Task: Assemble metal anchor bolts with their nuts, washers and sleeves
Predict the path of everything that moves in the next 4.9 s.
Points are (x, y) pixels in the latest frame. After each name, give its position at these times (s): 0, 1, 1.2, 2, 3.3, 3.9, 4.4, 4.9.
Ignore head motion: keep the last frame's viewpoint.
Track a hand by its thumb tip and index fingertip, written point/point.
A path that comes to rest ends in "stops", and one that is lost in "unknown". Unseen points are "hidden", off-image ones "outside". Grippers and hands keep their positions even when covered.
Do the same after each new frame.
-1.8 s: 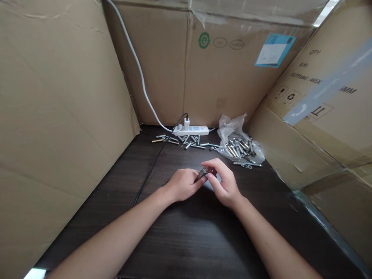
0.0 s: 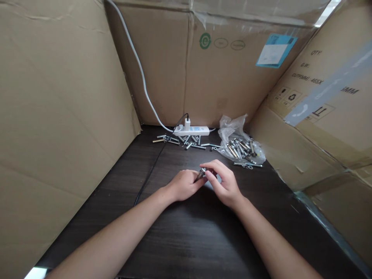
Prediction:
sleeved anchor bolt with nut: (201, 174) (203, 176) (203, 176) (202, 176) (203, 184) stops
left hand: (209, 178)/(203, 187) (207, 182)/(199, 189) (209, 180)/(198, 189) (209, 182)/(199, 190) (207, 188)/(192, 196) stops
right hand: (207, 173)/(201, 169) (204, 175)/(210, 177) (209, 175)/(206, 167) (209, 176)/(202, 170) (207, 178)/(220, 185) (207, 177)/(217, 186) (206, 177)/(214, 185) (207, 177)/(214, 184)

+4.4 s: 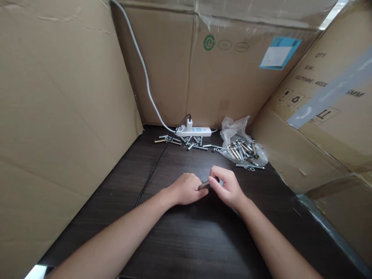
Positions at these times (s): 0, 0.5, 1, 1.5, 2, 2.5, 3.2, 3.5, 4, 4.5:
sleeved anchor bolt with nut: (205, 184) (205, 184) (205, 183) (205, 185) (203, 170) (232, 156) hidden hidden hidden hidden
left hand: (208, 190)/(194, 197) (208, 189)/(195, 197) (207, 188)/(194, 196) (208, 189)/(196, 197) (205, 180)/(205, 181) (203, 178)/(199, 182) (201, 177)/(198, 182) (201, 177)/(198, 182) (199, 176)/(196, 181) (198, 176)/(198, 177)
right hand: (208, 178)/(217, 186) (209, 178)/(217, 186) (207, 175)/(217, 186) (206, 175)/(219, 188) (202, 177)/(203, 178) (228, 155)/(230, 158) (245, 148)/(246, 149) (224, 148)/(224, 149) (208, 150)/(206, 147) (214, 148)/(209, 145)

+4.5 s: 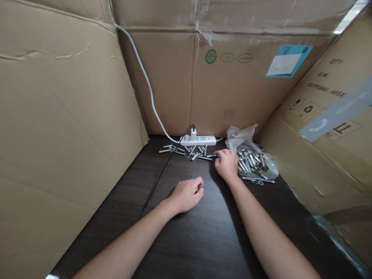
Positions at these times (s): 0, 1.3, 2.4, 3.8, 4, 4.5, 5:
threaded metal bolt: (205, 158) (210, 166) (207, 174) (213, 171) (216, 169) (215, 168) (212, 171)
metal expansion sleeve: (195, 157) (194, 165) (204, 172) hidden hidden hidden hidden
left hand: (202, 190)/(202, 191) (191, 168)/(191, 166) (204, 174)/(207, 175) (198, 161)/(201, 160) (199, 162)/(200, 161) (208, 163)/(209, 163) (211, 167)/(211, 167)
right hand: (219, 158)/(215, 155) (217, 167)/(215, 165) (203, 178)/(202, 179) (209, 170)/(213, 179) (211, 169)/(215, 176) (213, 170)/(217, 176) (209, 173)/(215, 177)

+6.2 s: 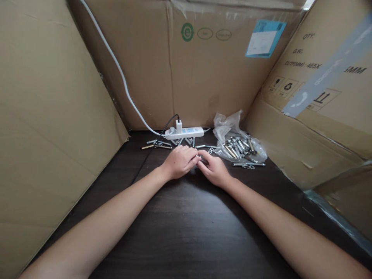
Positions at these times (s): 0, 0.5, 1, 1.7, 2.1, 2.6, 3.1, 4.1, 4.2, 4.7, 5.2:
thin ring washer: hidden hidden hidden hidden (167, 164) (167, 164) (182, 162) (192, 160) (192, 160) (194, 163) (198, 163)
left hand: (198, 157)/(195, 159) (179, 152)/(182, 148) (184, 155)/(186, 154) (176, 154)/(185, 155) (175, 143)/(176, 147) (181, 152)/(182, 155) (181, 164)/(183, 163) (193, 160)/(194, 160) (194, 160)/(194, 159) (195, 162)/(195, 163) (182, 151)/(184, 149)
right hand: (198, 162)/(195, 156) (196, 163)/(197, 166) stops

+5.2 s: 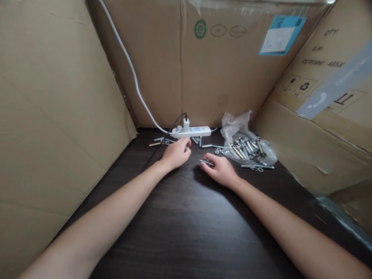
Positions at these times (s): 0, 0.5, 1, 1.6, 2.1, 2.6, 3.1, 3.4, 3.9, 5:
metal hex nut: hidden (191, 155) (203, 156) (201, 155) (202, 160) (204, 161) (202, 158) stops
left hand: (189, 149)/(191, 148) (192, 156)/(191, 154) (202, 159)/(204, 156) (198, 157)/(201, 155) (201, 156)/(197, 163) (203, 158)/(196, 165) (201, 159)/(202, 157) (202, 156)/(200, 159) (201, 158)/(203, 157) (201, 156)/(199, 162)

